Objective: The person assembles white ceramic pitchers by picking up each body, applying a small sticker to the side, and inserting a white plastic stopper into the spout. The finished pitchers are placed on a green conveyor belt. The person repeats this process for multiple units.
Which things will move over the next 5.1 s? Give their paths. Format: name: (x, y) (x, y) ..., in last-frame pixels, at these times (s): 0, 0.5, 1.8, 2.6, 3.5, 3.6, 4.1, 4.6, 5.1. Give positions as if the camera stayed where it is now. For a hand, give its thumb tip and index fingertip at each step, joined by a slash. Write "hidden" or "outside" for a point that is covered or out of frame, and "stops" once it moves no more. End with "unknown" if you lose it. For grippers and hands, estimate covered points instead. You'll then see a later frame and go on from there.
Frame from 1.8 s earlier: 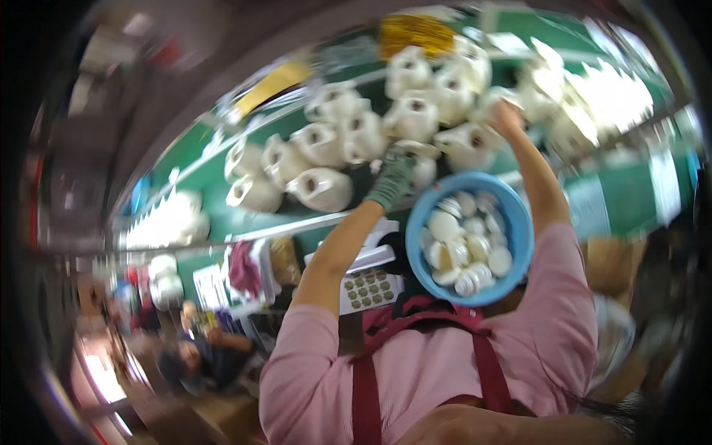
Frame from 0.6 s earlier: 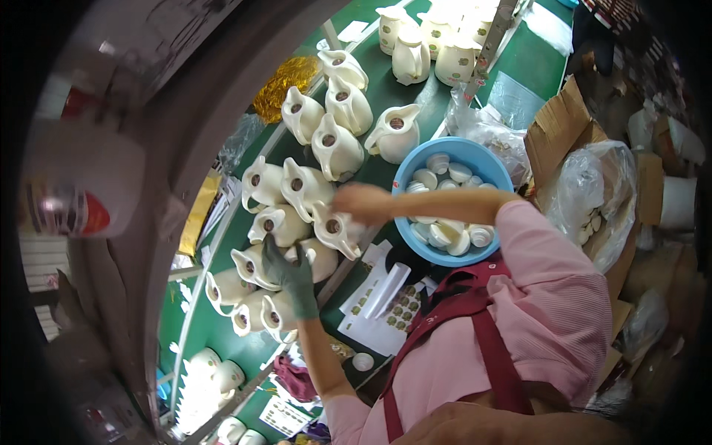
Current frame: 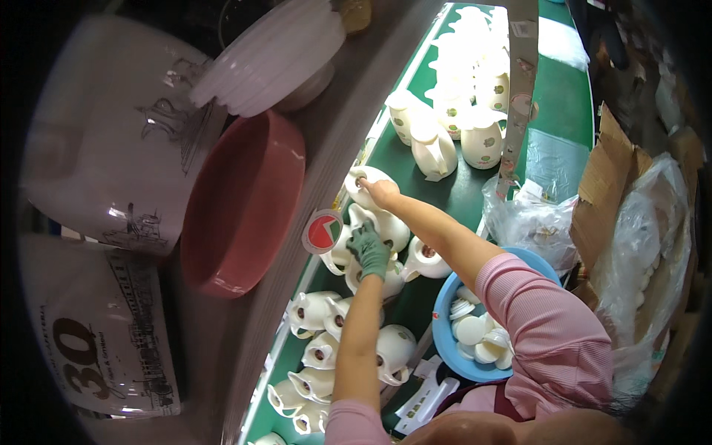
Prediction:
white pitcher with tag: (429, 256) (429, 256) (429, 254) (410, 338) hidden hidden hidden hidden hidden
white pitcher: (384, 227) (332, 420) (373, 424) (385, 427) stops
white pitcher: (372, 186) (399, 217) (437, 187) hidden hidden hidden hidden hidden hidden
folded sheet of red-green stickers: (428, 405) (428, 405) (428, 405) (448, 387) (462, 434) (459, 444) (476, 440) outside (489, 432)
left hand: (391, 237)/(370, 217) outside (404, 420)/(378, 417) (444, 413)/(433, 408) outside/(439, 441) outside outside outside (447, 435)/(448, 427)
right hand: (376, 187)/(362, 175) (409, 221)/(401, 200) (426, 280)/(422, 254) (426, 356)/(414, 338) (478, 435)/(460, 428) outside/(452, 441) outside outside outside

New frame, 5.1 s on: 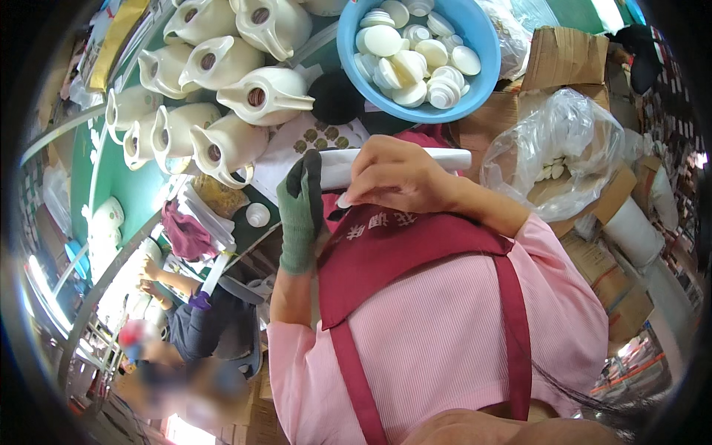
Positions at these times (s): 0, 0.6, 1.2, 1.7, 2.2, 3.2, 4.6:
white pitcher with tag: hidden outside (352, 68) (393, 117) (391, 117) (399, 76) outside
folded sheet of red-green stickers: (384, 165) (378, 115) hidden hidden hidden hidden hidden
small red-green sticker: hidden hidden hidden (465, 91) (438, 117) (410, 122) hidden
left hand: (315, 160)/(316, 153) outside (312, 11)/(334, 4) (385, 38)/(382, 36) (373, 39)/(387, 28) (406, 15)/(398, 9) outside
right hand: (363, 186)/(355, 187) (459, 71)/(463, 55) (391, 63)/outside (473, 95)/(470, 84) (443, 112)/(446, 109) (447, 77)/(488, 25) (466, 38)/(485, 19)

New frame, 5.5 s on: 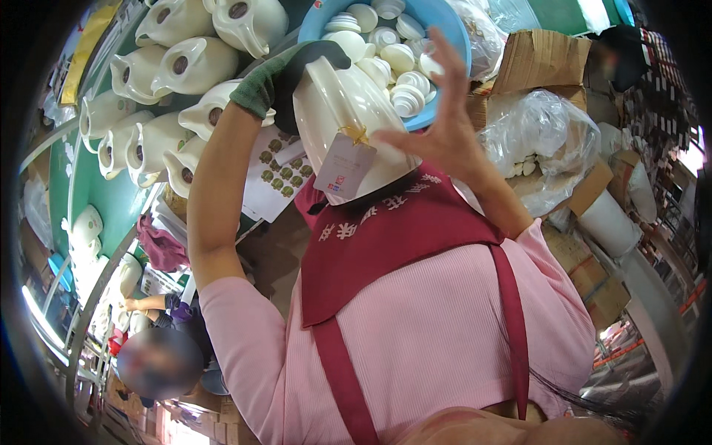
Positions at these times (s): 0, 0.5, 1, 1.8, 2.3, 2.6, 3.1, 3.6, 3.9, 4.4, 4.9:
white pitcher with tag: (354, 128) (361, 130) (360, 128) (353, 128) outside outside stops
white pitcher with tag: hidden hidden hidden hidden hidden outside hidden (333, 141) (350, 144) (350, 143) (345, 138)
small red-green sticker: hidden (429, 140) (387, 163) (366, 176) hidden hidden hidden hidden hidden hidden hidden
small red-green sticker: hidden hidden hidden hidden hidden hidden hidden (390, 139) (384, 183) (375, 181) (367, 166)
left hand: (323, 63)/(340, 58) (340, 49)/(354, 56) (333, 53)/(353, 53) (333, 78)/(340, 55) outside outside unknown
right hand: (375, 132)/(430, 36) (422, 135)/(435, 66) (396, 157)/(378, 119) (392, 127)/(436, 57) (451, 46)/(465, 32) (440, 41)/(451, 29) (443, 33)/(461, 18) (407, 128)/(403, 76) (397, 172)/(370, 124) (381, 175)/(344, 135) (368, 156)/(373, 94)

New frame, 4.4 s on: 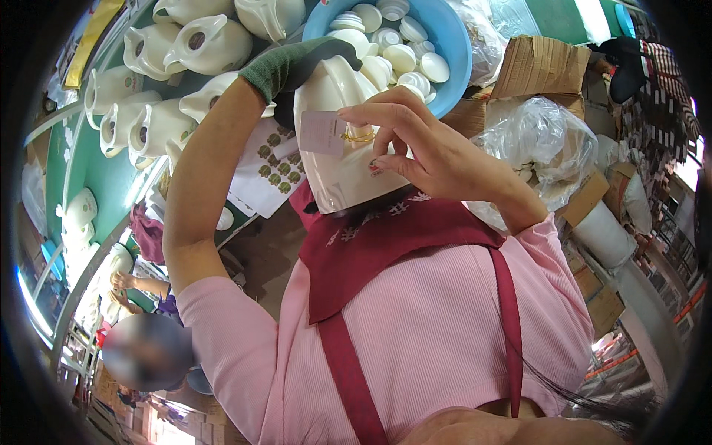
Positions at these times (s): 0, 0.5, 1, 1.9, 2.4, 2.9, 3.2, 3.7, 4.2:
white pitcher with tag: (349, 136) (345, 130) hidden outside outside outside outside outside hidden
small red-green sticker: (375, 167) (367, 152) hidden hidden hidden hidden hidden hidden hidden
white plastic stopper: hidden hidden hidden hidden (362, 21) (368, 19) outside hidden hidden
right hand: (381, 163)/(346, 118) (368, 145)/(375, 79) (424, 55)/(440, 38) (367, 28)/(385, 14) (367, 36)/(373, 13) (367, 33)/(379, 7) outside outside (348, 116)/(343, 113)

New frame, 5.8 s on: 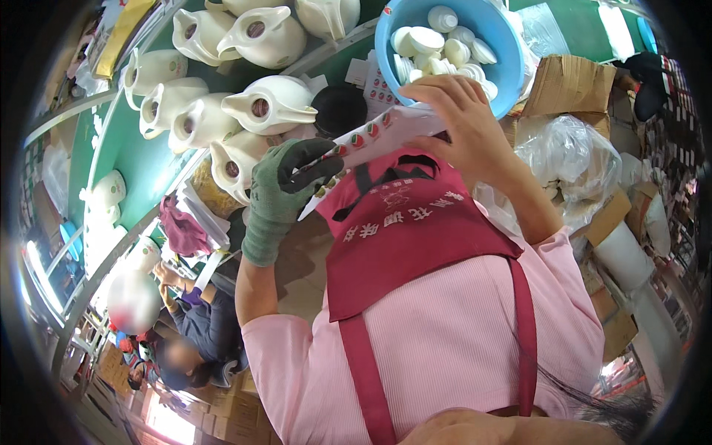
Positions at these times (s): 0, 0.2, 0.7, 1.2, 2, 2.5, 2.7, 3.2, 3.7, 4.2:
folded sheet of red-green stickers: (378, 136) (378, 148) (370, 167) (362, 179) (369, 153) (370, 158) (368, 158) (380, 195) (372, 201) (371, 177)
left hand: (332, 168)/(328, 148) (338, 168)/(338, 150) (337, 168)/(338, 153) (341, 164)/(345, 158) (347, 196)/(356, 194) (344, 211)/(357, 197) (347, 205)/(355, 187) (360, 204)/(358, 177) (361, 185)/(357, 179) (354, 189)/(343, 150)
right hand: (418, 135)/(413, 102) (400, 139)/(386, 104) (380, 159)/(369, 135) (380, 162)/(366, 138) (407, 169)/(397, 163) (407, 185)/(399, 178) (402, 186)/(393, 172) (385, 191)/(380, 178) (392, 192)/(380, 163) (382, 170)/(363, 138)

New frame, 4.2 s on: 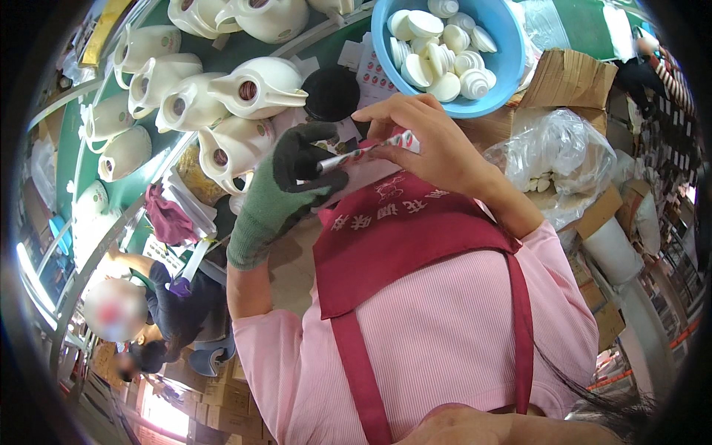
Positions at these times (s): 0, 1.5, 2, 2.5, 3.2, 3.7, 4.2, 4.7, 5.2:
folded sheet of red-green stickers: (365, 165) (376, 152) (372, 164) (403, 113) stops
small red-green sticker: hidden hidden (367, 141) (368, 134) (390, 104) (436, 63) (430, 61) (427, 78) (424, 78)
left hand: (346, 177)/(334, 135) (333, 154)/(326, 145) (329, 151)/(326, 143) (368, 161)/(335, 105) (373, 136)/(356, 90) (422, 81)/(405, 38) (413, 75)/(390, 37) (408, 77)/(389, 50) (396, 82)/(386, 55)
right hand: (376, 157)/(357, 123) (368, 159)/(361, 121) (374, 154)/(375, 145) (384, 137)/(383, 124) (403, 112)/(401, 103) (452, 65)/(440, 62) (445, 63)/(434, 61) (442, 81)/(432, 76) (441, 82)/(431, 79)

